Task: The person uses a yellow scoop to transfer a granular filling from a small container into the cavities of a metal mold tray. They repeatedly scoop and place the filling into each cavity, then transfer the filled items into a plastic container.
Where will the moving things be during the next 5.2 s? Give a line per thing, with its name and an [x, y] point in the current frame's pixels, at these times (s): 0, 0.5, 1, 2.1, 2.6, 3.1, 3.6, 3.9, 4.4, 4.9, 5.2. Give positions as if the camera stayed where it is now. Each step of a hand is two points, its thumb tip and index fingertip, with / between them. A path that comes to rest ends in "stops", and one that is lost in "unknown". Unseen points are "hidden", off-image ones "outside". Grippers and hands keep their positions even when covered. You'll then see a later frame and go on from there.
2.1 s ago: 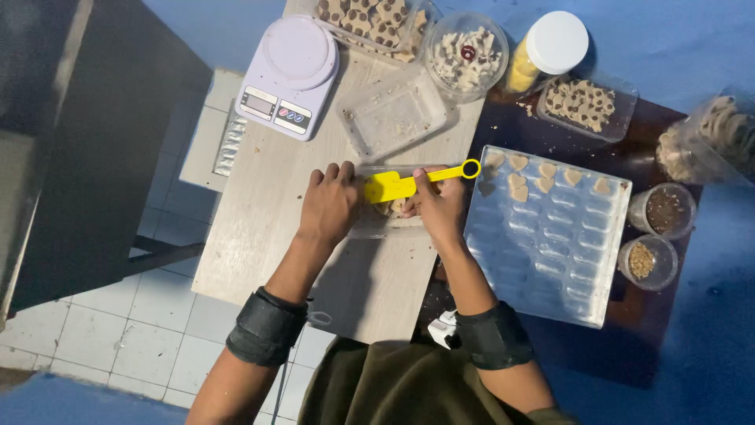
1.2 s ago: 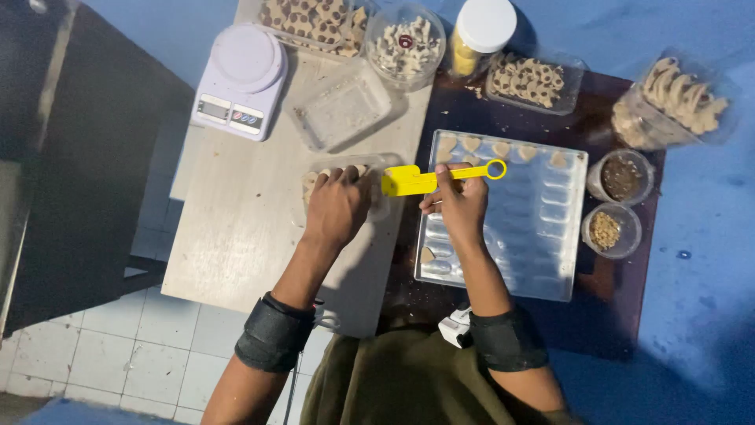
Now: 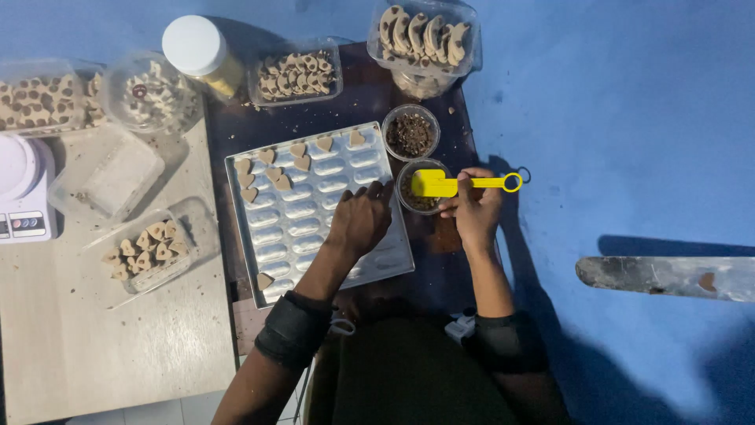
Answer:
yellow plastic spatula scoop: [462, 184] [466, 177] [466, 181] [458, 179] [460, 181] [459, 180] [443, 176] [399, 167] [343, 154] [345, 148] [347, 146]
heart-shaped cookie: [283, 182] [283, 182] [283, 182] [283, 182] [283, 182] [283, 182] [283, 182] [283, 182] [283, 182] [283, 182] [296, 172]
left hand: [385, 211]/[389, 181] [396, 212]/[403, 187] [400, 215]/[409, 191] [393, 208]/[403, 185] [396, 212]/[407, 191] [394, 216]/[403, 191] [375, 215]/[386, 190] [339, 213]/[346, 187] [298, 201]/[299, 174] [298, 197]/[297, 169] [293, 194]/[299, 173]
right hand: [461, 175]/[465, 174] [468, 167]/[471, 166] [467, 170]/[470, 171] [463, 170]/[460, 172] [464, 171]/[463, 175] [466, 168]/[466, 172] [445, 163]/[447, 168] [399, 154]/[403, 157] [340, 141]/[343, 146] [343, 137]/[348, 140] [343, 137]/[349, 139]

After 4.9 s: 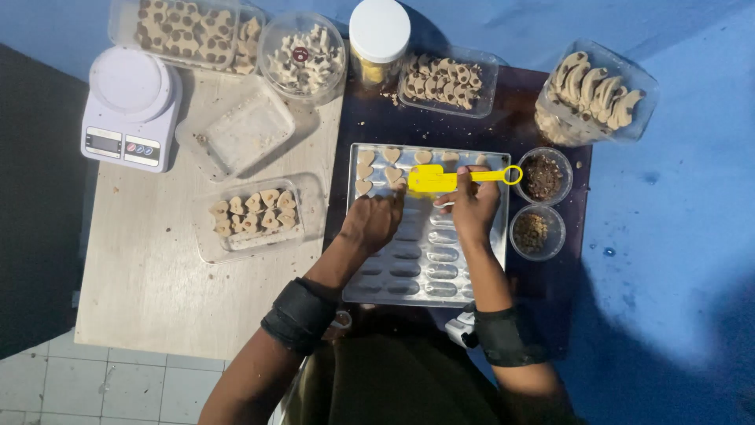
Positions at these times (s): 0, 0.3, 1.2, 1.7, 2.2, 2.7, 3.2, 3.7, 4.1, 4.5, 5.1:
yellow plastic spatula scoop: [458, 178] [459, 177] [433, 200] [407, 207] [327, 217] [264, 216] [258, 218] [263, 216] [290, 215] [391, 227] [568, 266]
heart-shaped cookie: [399, 185] [400, 188] [383, 209] [345, 226] [255, 252] hidden hidden hidden hidden hidden hidden
left hand: [390, 210]/[397, 181] [389, 207]/[400, 187] [384, 217]/[383, 206] [351, 233]/[356, 213] [268, 254]/[264, 234] [202, 247]/[203, 226] [200, 251]/[198, 222] [192, 245]/[201, 227] [210, 244]/[218, 223] [315, 242]/[310, 231] [473, 264]/[482, 239]
right hand: [462, 168]/[461, 170] [462, 169]/[462, 169] [431, 189]/[432, 190] [406, 196]/[407, 198] [320, 209]/[327, 210] [257, 208]/[265, 206] [250, 209]/[260, 206] [258, 206]/[267, 206] [286, 207]/[296, 204] [395, 218]/[398, 216] [579, 262]/[574, 259]

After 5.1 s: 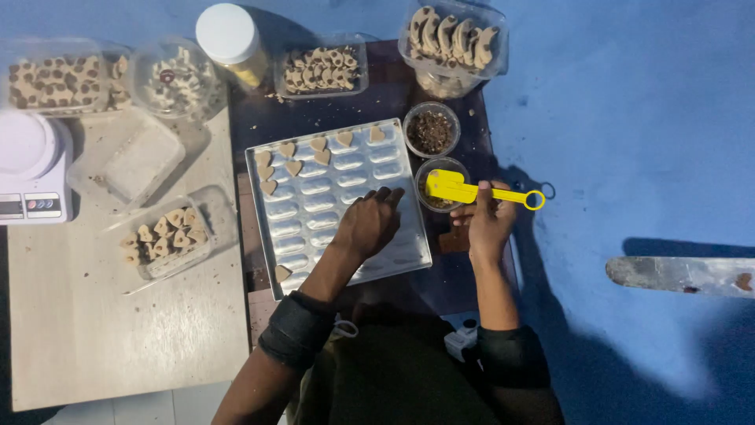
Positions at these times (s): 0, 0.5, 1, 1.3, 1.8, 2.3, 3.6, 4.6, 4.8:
yellow plastic spatula scoop: [479, 191] [482, 186] [483, 185] [485, 184] [485, 187] [476, 186] [307, 231] [311, 243] [311, 252]
left hand: [396, 214]/[399, 190] [420, 212]/[421, 184] [421, 214]/[423, 185] [422, 216]/[424, 185] [424, 218]/[425, 184] [415, 223]/[420, 185] [272, 300]/[277, 275] [264, 304]/[279, 284] [262, 302]/[269, 280]
right hand: [485, 183]/[484, 185] [483, 176]/[481, 180] [488, 175]/[485, 179] [491, 174]/[489, 177] [491, 178]/[488, 181] [482, 176]/[478, 180] [301, 222]/[308, 221] [305, 234]/[311, 230] [304, 245]/[309, 242]

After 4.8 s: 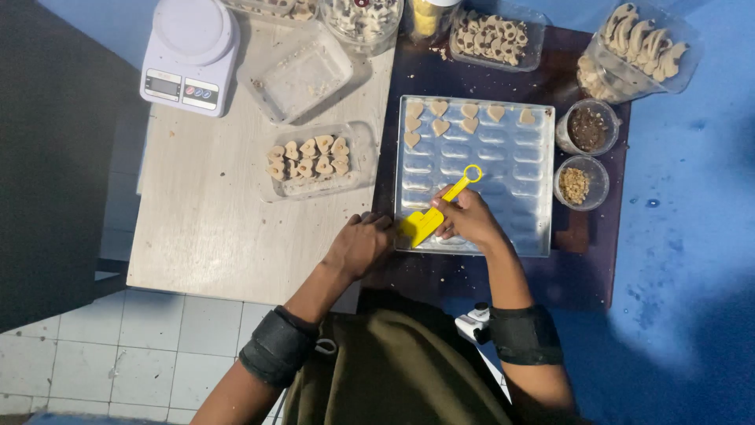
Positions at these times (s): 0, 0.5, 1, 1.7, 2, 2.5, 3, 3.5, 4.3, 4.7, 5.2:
yellow plastic spatula scoop: [436, 211] [439, 213] [438, 210] [443, 188] [423, 175] [366, 156] [333, 151] [338, 156] [355, 155] [387, 151] [506, 159]
heart-shaped cookie: hidden hidden [400, 228] [401, 206] [378, 195] [296, 170] hidden hidden hidden hidden hidden
left hand: [386, 244]/[396, 226] [393, 246]/[394, 220] [399, 238]/[396, 231] [407, 225]/[400, 207] [375, 217]/[382, 189] [293, 197]/[291, 165] [267, 175]/[272, 166] [289, 180]/[285, 160] [288, 175]/[287, 162] [330, 172]/[327, 138] [438, 168]/[438, 151]
right hand: [435, 202]/[435, 202] [440, 200]/[441, 201] [437, 198]/[436, 203] [443, 175]/[442, 179] [421, 164]/[421, 167] [366, 146]/[371, 153] [332, 141]/[335, 138] [335, 148]/[338, 145] [356, 145]/[359, 142] [389, 140]/[388, 141] [515, 149]/[508, 152]

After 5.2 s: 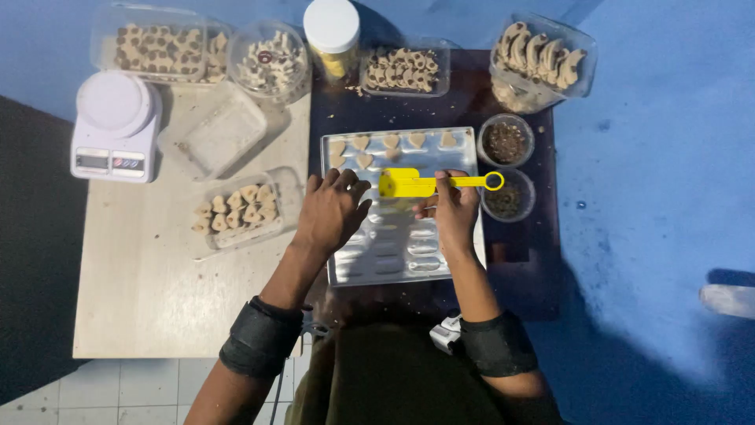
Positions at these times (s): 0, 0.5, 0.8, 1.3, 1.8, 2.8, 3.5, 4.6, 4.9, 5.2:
yellow plastic spatula scoop: [435, 183] [559, 199] [567, 199] [566, 200] [576, 201] [499, 175] [450, 145] [448, 139] [449, 144] [448, 138]
left hand: [368, 203]/[366, 187] [471, 221]/[475, 196] [498, 228]/[501, 196] [519, 229]/[500, 207] [522, 229]/[506, 206] [445, 190]/[445, 188] [399, 149]/[396, 153] [390, 164]/[391, 167] [394, 173]/[395, 162] [390, 174]/[385, 146]
right hand: [440, 174]/[438, 175] [566, 190]/[560, 192] [567, 193]/[559, 192] [567, 191]/[558, 193] [581, 192]/[572, 194] [503, 166]/[498, 169] [449, 134]/[448, 137] [444, 131]/[441, 134] [446, 137]/[444, 139] [444, 130]/[443, 132]

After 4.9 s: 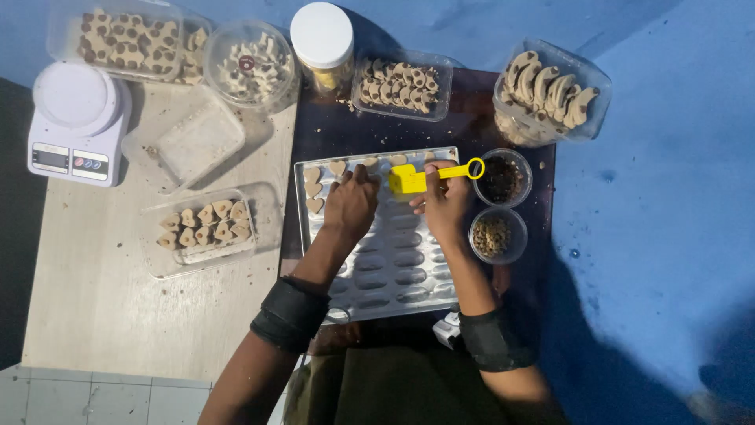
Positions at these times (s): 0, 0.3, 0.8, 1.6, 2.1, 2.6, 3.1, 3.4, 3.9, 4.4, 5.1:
yellow plastic spatula scoop: [432, 175] [432, 167] [423, 181] [382, 221] [300, 228] [213, 219] [206, 215] [208, 220] [366, 208] [446, 221] [466, 235]
metal mold tray: [385, 234] [385, 234] [385, 234] [385, 234] [385, 234] [385, 234] [385, 234] [385, 234] [366, 240] [375, 232] [366, 254]
heart-shaped cookie: hidden [372, 181] [369, 195] [326, 239] [229, 259] [147, 245] hidden hidden hidden hidden hidden
left hand: [371, 198]/[373, 185] [366, 198]/[363, 168] [362, 200]/[368, 178] [319, 255]/[329, 227] [234, 289]/[228, 251] [140, 266]/[138, 239] [144, 252]/[148, 221] [138, 252]/[152, 227] [246, 245]/[256, 223] [296, 238]/[308, 206] [410, 254]/[412, 228]
right hand: [428, 168]/[427, 168] [428, 159]/[428, 159] [421, 171]/[425, 171] [380, 210]/[383, 212] [295, 218]/[303, 217] [202, 213]/[215, 211] [197, 209]/[207, 207] [199, 212]/[211, 209] [368, 201]/[366, 203] [446, 213]/[447, 213] [469, 227]/[467, 228]

